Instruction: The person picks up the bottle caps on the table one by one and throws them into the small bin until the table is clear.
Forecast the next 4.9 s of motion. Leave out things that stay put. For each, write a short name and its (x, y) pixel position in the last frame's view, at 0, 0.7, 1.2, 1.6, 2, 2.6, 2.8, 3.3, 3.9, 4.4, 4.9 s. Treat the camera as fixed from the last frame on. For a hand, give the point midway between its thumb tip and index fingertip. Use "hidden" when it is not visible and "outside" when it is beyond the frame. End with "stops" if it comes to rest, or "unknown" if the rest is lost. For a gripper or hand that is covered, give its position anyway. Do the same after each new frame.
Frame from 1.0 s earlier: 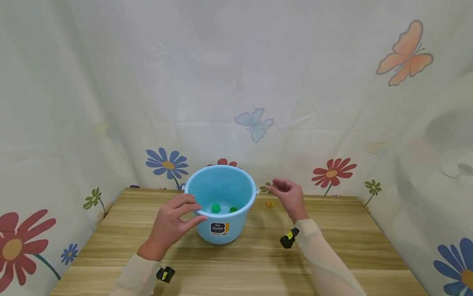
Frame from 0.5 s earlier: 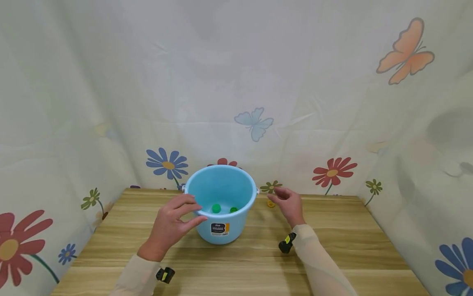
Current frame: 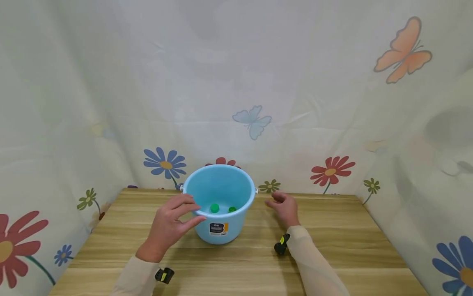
yellow bottle cap: (269, 202) (270, 202) (270, 202) (269, 202) (269, 202) (270, 202) (270, 203) (272, 203) (276, 203) (275, 197) (273, 187)
right hand: (264, 196) (263, 198) (262, 200) (261, 200) (262, 201) (262, 201) (262, 201) (266, 203) (268, 202) (267, 195) (264, 186)

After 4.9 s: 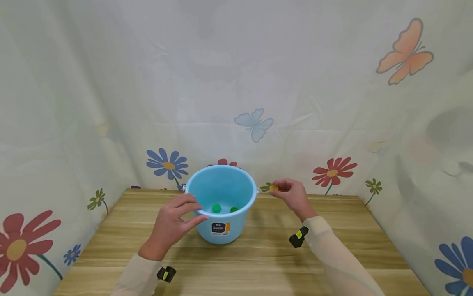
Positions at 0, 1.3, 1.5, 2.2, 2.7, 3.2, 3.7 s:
yellow bottle cap: (274, 188) (259, 181) (256, 180) (245, 179) (242, 180) (241, 180) hidden
right hand: (266, 187) (251, 180) (248, 179) (238, 178) (235, 179) (234, 178) (235, 173)

